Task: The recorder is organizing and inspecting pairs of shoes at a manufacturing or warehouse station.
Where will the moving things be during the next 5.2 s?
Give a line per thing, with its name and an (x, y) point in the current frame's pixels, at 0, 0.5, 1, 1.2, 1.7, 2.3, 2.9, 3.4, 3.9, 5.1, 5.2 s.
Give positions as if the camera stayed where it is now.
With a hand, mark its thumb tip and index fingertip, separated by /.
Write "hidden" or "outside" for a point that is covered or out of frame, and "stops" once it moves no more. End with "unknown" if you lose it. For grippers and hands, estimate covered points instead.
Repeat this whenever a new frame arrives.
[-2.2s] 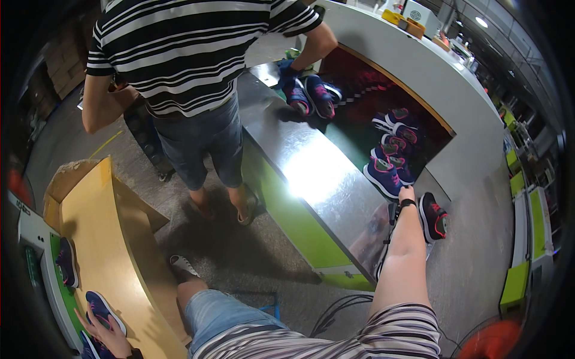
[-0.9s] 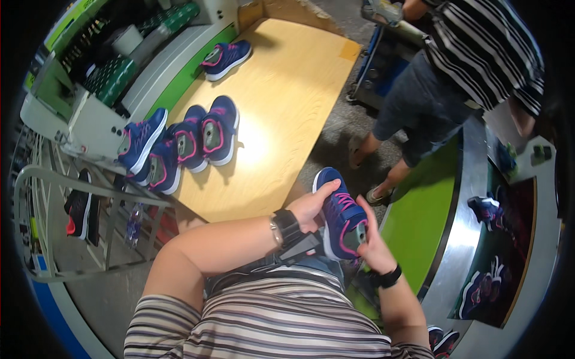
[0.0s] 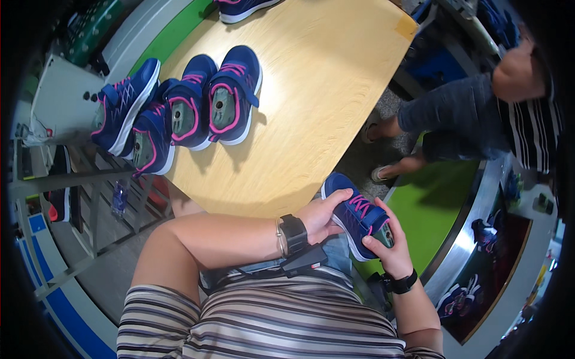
navy sneaker with pink laces: (358, 215) (371, 205) (365, 200) (325, 227) (260, 189) (272, 171) (259, 188) (262, 186) (284, 186) (258, 244) (253, 237)
left hand: (349, 189)/(355, 198) (357, 180)/(362, 183) (361, 200)/(361, 186) (303, 231)/(309, 183) (246, 201)/(228, 157) (270, 193)/(248, 157) (236, 203)/(243, 163) (215, 195)/(230, 166) (276, 205)/(257, 157) (249, 235)/(233, 222) (246, 234)/(235, 225)
right hand: (363, 241)/(378, 201) (382, 235)/(376, 205) (381, 228)/(374, 209) (350, 246)/(346, 228) (281, 205)/(305, 151) (286, 193)/(306, 144) (295, 208)/(300, 155) (297, 206)/(298, 153) (292, 206)/(302, 182) (316, 226)/(284, 193) (313, 225)/(284, 193)

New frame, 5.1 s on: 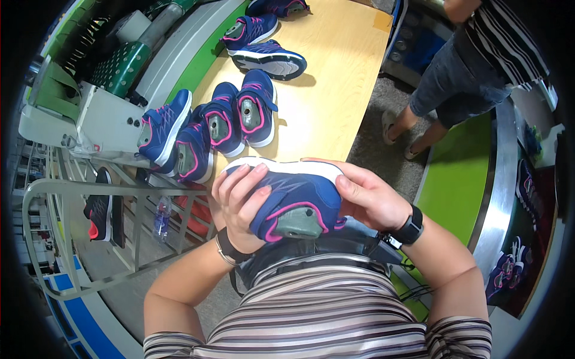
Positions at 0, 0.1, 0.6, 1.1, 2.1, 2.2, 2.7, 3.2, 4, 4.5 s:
navy sneaker with pink laces: (287, 199) (283, 196) (307, 182) (299, 172) (343, 77) (346, 77) (322, 34) outside outside outside
navy sneaker with pink laces: (268, 60) (268, 60) (268, 60) (268, 60) (268, 60) (274, 62) (231, 34) (104, 62) (96, 60) (96, 60)
navy sneaker with pink laces: (250, 31) (250, 31) (250, 31) (250, 31) (250, 31) (250, 31) (250, 31) (250, 31) (283, 46) (296, 118)
navy sneaker with pink laces: hidden hidden hidden hidden outside outside outside outside (360, 65) (325, 100)
left hand: (283, 210)/(266, 189) (280, 212)/(268, 195) (307, 166)/(292, 155) (279, 150)/(275, 148) (244, 52)/(233, 60) (264, 55)/(240, 59) (223, 34)/(229, 27) (108, 56)/(84, 56) (286, 46)/(270, 41) (323, 162)/(296, 125)
right hand: (334, 176)/(306, 165) (332, 177)/(306, 165) (315, 169)/(314, 164) (318, 159)/(314, 156) (349, 96)/(365, 74) (348, 100)/(367, 74) (336, 45)/(358, 24) (162, 12)/outside (363, 81)/(379, 58) (327, 127)/(344, 92)

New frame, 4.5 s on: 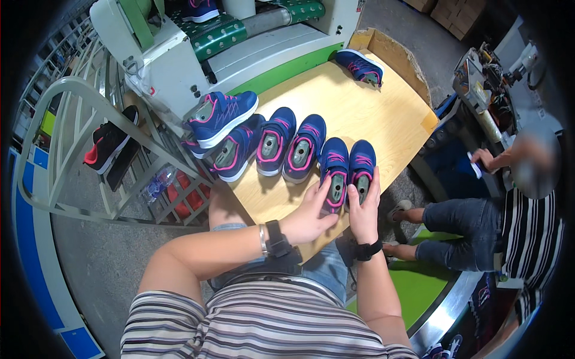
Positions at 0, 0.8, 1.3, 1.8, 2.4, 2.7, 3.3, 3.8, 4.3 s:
navy sneaker with pink laces: (362, 171) (363, 175) (362, 171) (360, 171) (368, 169) (354, 34) outside stops
navy sneaker with pink laces: hidden (302, 95) (302, 95) (315, 105) outside (206, 20) (202, 16) stops
navy sneaker with pink laces: hidden hidden hidden hidden hidden hidden (397, 76) (405, 95) (344, 109)
left hand: (339, 216)/(331, 178) (223, 149)/(225, 139) (232, 118)/(235, 109) (304, 117)/(336, 91) (231, 13)/outside (221, 44)/(226, 5) (233, 162)/(239, 137) (318, 123)/(332, 106) (322, 105)/(348, 127)
right hand: (351, 190)/(377, 170) (361, 189)/(382, 171) (358, 189)/(380, 171) (348, 197)/(375, 177) (367, 190)/(391, 177) (365, 52)/(391, 39) (336, 94)/(344, 75) (401, 110)/(412, 100) (370, 156)/(372, 141)

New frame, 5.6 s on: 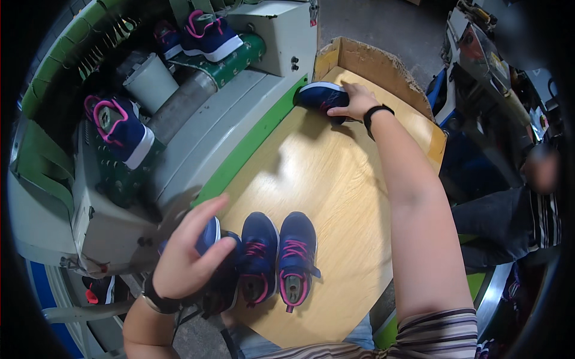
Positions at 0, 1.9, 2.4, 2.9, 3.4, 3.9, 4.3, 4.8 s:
navy sneaker with pink laces: (323, 99) (377, 273) (411, 275) (390, 309) (375, 295) (368, 295) (373, 299) (376, 286)
navy sneaker with pink laces: hidden (350, 130) (362, 209) (345, 299) (321, 290) (313, 293) (335, 299) (335, 299)
navy sneaker with pink laces: hidden hidden hidden hidden hidden (310, 196) (308, 180) (334, 180)
left hand: (228, 245)/(221, 199) (341, 157)/(340, 117) (384, 214)/(349, 185) (350, 343)/(330, 302) (320, 318)/(309, 289) (304, 321)/(305, 298) (288, 205)/(280, 176) (312, 201)/(311, 152)
right hand: (327, 105)/(341, 73) (367, 309)/(393, 279) (396, 289)/(422, 265) (370, 307)/(404, 284) (341, 294)/(375, 266) (334, 299)/(367, 268) (354, 311)/(388, 281) (357, 319)/(389, 287)

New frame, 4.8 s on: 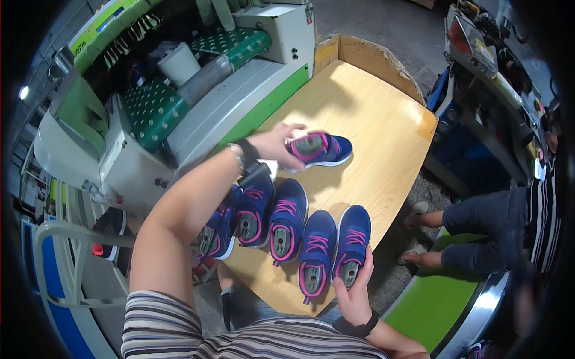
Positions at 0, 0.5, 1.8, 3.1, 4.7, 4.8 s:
navy sneaker with pink laces: (351, 244) (334, 179) (195, 40) (195, 40) hidden hidden
navy sneaker with pink laces: (317, 254) (317, 254) (334, 248) (352, 219) (255, 189) (255, 189)
navy sneaker with pink laces: (318, 150) (204, 91) (140, 81) (140, 81) hidden hidden
navy sneaker with pink laces: hidden hidden hidden (315, 124) (271, 226) (271, 226)
left hand: (299, 167)/(301, 128) (208, 99)/(210, 87) (284, 242)/(277, 204) (317, 125)/(309, 106) (235, 245)/(192, 209) (232, 262)/(181, 233)
right hand: (335, 280)/(367, 251) (359, 194)/(387, 155) (332, 275)/(356, 242) (340, 254)/(369, 222) (463, 338)/(469, 338) (454, 358)/outside

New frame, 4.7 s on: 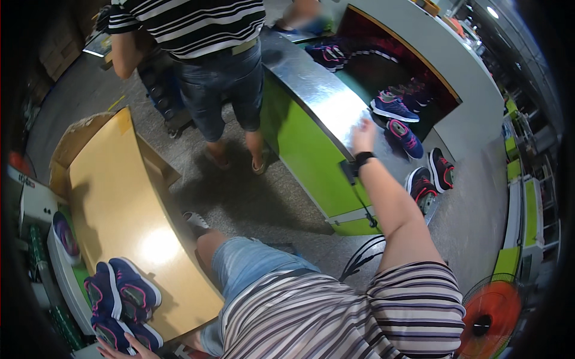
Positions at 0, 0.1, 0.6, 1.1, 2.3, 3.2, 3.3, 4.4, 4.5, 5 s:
navy sneaker with pink laces: (404, 138) (397, 137) (402, 136) (230, 229) (211, 242) (201, 264) (200, 268) (193, 337) (195, 335) (178, 315)
left hand: (126, 323)/(95, 331) (124, 330)/(96, 343) (140, 297)/(103, 293) (227, 246)/(193, 209) (208, 235)/(220, 228) (204, 248)/(196, 236) (205, 254)/(193, 241) (183, 324)/(197, 316) (186, 322)/(201, 314) (180, 314)/(188, 303)
right hand: (361, 128)/(367, 121) (392, 138)/(398, 138) (407, 139)/(420, 143) (230, 210)/(213, 189) (252, 234)/(236, 211) (255, 225)/(223, 232) (255, 228)/(224, 235) (245, 277)/(208, 292) (248, 277)/(209, 292) (208, 282)/(178, 260)

